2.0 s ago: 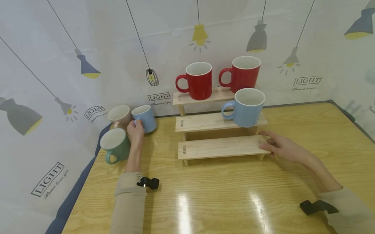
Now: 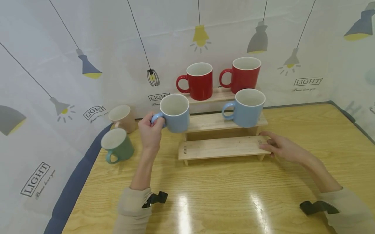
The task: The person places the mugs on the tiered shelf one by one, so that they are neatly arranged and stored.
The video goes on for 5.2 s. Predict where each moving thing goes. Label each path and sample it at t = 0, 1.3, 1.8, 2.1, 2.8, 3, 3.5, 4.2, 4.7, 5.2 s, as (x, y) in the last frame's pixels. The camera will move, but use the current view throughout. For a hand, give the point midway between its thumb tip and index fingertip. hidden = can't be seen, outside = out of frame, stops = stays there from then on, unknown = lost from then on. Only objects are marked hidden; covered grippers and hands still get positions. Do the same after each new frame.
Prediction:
light blue mug: (175, 113) (201, 114) stops
left hand: (161, 123) (185, 118) (186, 116) (187, 116) (188, 113) (186, 112) (169, 117) (143, 129) (124, 134) (109, 142)

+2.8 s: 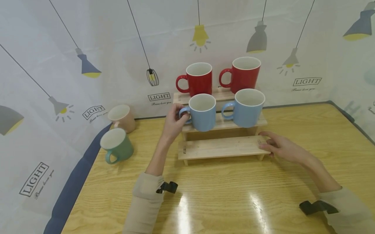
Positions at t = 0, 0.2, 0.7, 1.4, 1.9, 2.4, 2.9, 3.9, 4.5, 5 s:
left hand: (187, 113) (185, 112) (168, 117) (143, 129) (123, 134) (108, 142) (107, 148) (120, 154) (112, 154) (113, 154)

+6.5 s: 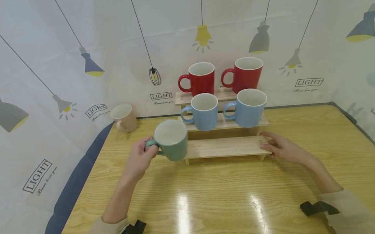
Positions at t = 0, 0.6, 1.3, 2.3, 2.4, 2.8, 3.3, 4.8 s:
green mug: (172, 140) (204, 144) (232, 142) (254, 139) stops
left hand: (155, 148) (183, 150) (210, 146) (230, 142) (231, 142) (232, 142) (233, 141) (224, 140)

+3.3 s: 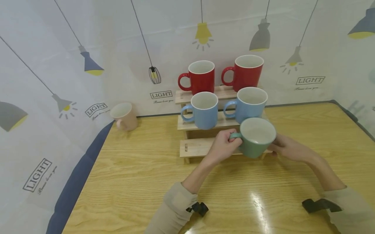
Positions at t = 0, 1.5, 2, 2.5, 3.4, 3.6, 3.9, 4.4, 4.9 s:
left hand: (233, 140) (224, 138) (206, 143) (183, 144) (129, 134) (122, 133) (120, 127) (127, 123) (130, 123)

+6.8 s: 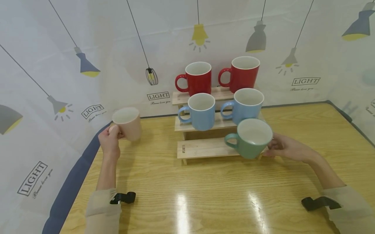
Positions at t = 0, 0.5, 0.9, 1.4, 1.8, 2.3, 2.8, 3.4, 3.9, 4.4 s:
pale pink mug: (128, 124) (137, 124) (146, 129) (163, 134) (178, 138) (194, 141) (202, 141) stops
left hand: (123, 130) (128, 133) (137, 137) (151, 141) (166, 142) (179, 145) (187, 145) stops

